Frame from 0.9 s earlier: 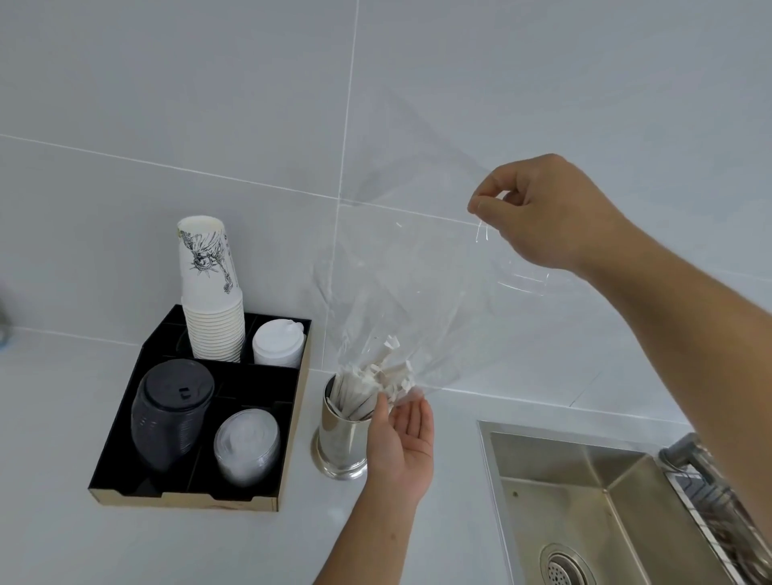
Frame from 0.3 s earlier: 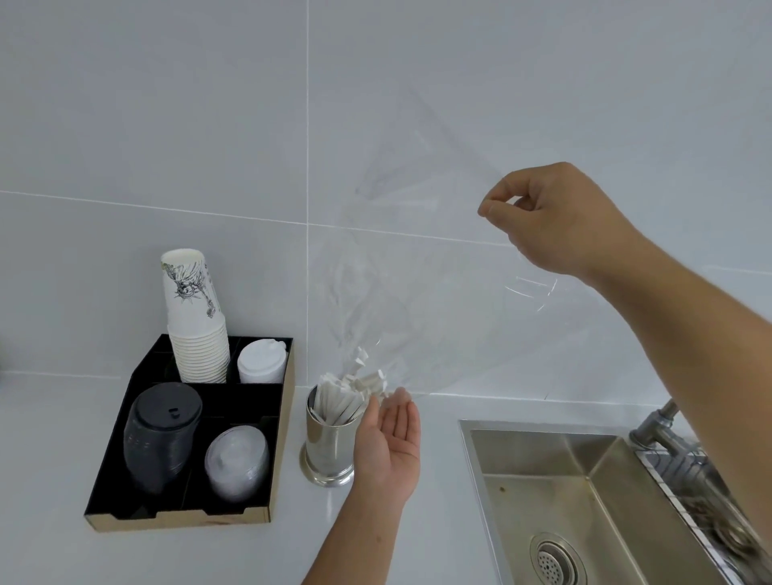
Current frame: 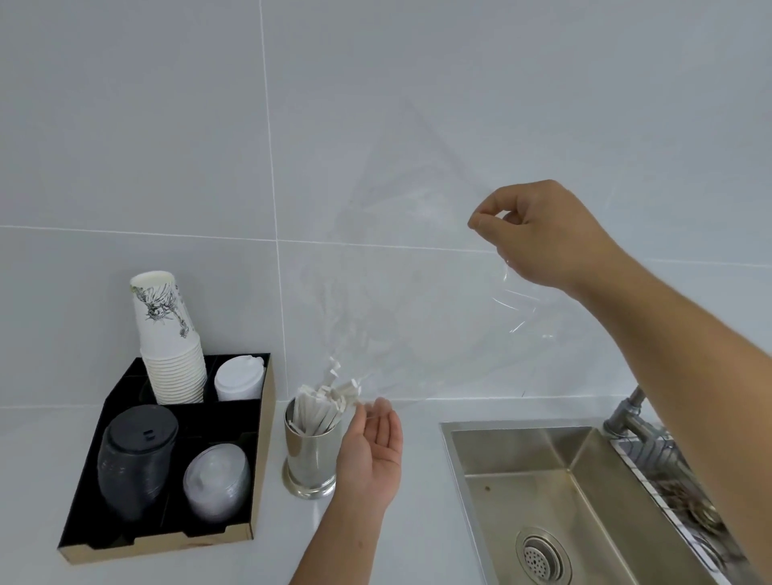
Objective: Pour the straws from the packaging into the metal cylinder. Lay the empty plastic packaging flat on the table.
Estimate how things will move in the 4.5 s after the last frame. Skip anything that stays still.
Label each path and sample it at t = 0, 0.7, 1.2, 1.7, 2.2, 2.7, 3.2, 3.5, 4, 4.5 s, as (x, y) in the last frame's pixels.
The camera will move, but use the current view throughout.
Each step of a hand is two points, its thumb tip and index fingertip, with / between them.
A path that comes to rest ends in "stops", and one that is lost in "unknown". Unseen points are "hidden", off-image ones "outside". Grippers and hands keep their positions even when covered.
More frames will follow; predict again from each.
clear plastic packaging bag: (440, 268) (538, 291) (597, 385) (549, 530) outside outside outside outside outside outside
left hand: (368, 401)/(378, 403) (389, 410)/(392, 407) (393, 437)/(391, 436) (360, 537)/(366, 538) outside outside outside outside outside outside
right hand: (476, 212)/(469, 227) (606, 244)/(593, 257) (675, 346)/(656, 362) (634, 505)/(656, 558) outside outside outside outside outside outside

